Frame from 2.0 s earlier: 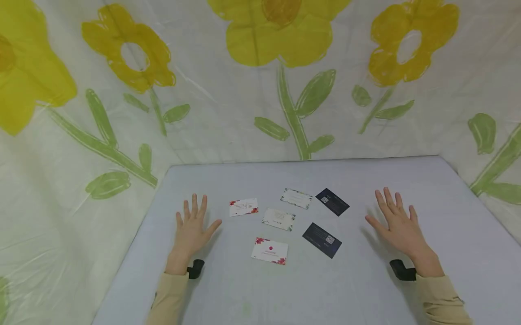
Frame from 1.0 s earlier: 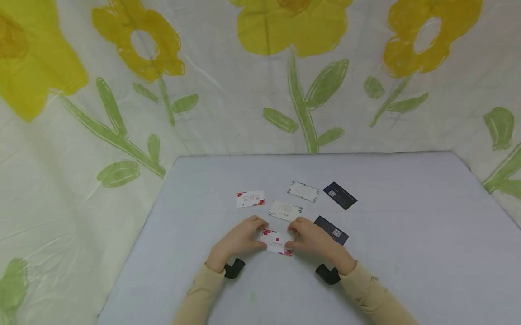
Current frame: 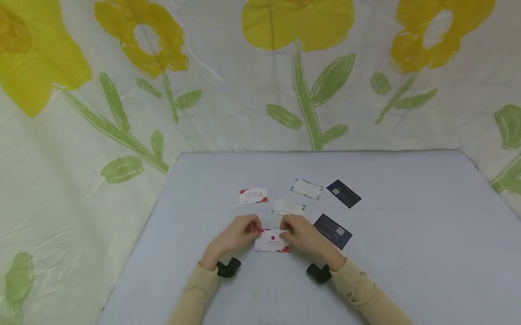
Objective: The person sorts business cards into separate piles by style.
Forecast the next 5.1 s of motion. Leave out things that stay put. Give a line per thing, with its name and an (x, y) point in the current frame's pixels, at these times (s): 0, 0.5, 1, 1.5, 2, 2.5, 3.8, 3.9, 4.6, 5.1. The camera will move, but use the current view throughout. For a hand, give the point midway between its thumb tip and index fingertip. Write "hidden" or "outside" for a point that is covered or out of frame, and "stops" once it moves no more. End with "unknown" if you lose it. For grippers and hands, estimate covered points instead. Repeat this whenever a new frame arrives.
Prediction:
white business card with red flowers: (273, 240) (264, 240) (263, 241) (263, 245) (263, 245) (263, 245) (263, 245) (263, 245) hidden hidden
white business card with red flowers: (253, 196) (253, 196) (253, 196) (253, 196) (251, 197) (252, 197) (263, 235) (263, 238) stops
left hand: (257, 233) (248, 233) (248, 234) (242, 219) (238, 195) (242, 198) (248, 228) (249, 231) stops
right hand: (277, 234) (268, 233) (269, 235) (265, 220) (258, 194) (256, 195) (268, 227) (269, 231) (268, 234) (271, 230)

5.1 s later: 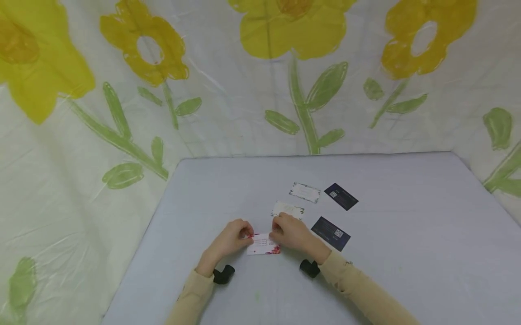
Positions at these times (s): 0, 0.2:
left hand: (249, 237) (259, 224)
right hand: (270, 233) (292, 215)

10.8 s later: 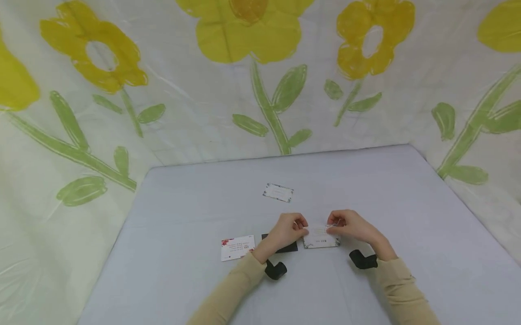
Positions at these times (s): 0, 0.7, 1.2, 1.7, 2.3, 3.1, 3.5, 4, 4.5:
white business card with green leaves: (278, 192) (278, 192) (278, 192) (278, 192) (277, 191) (277, 193) (290, 196) (324, 230) (322, 237)
left hand: (305, 230) (304, 232) (296, 218) (263, 185) (268, 190) (266, 188) (277, 191) (307, 224) (306, 231)
right hand: (325, 229) (325, 232) (320, 218) (290, 188) (282, 194) (283, 190) (296, 191) (327, 220) (326, 228)

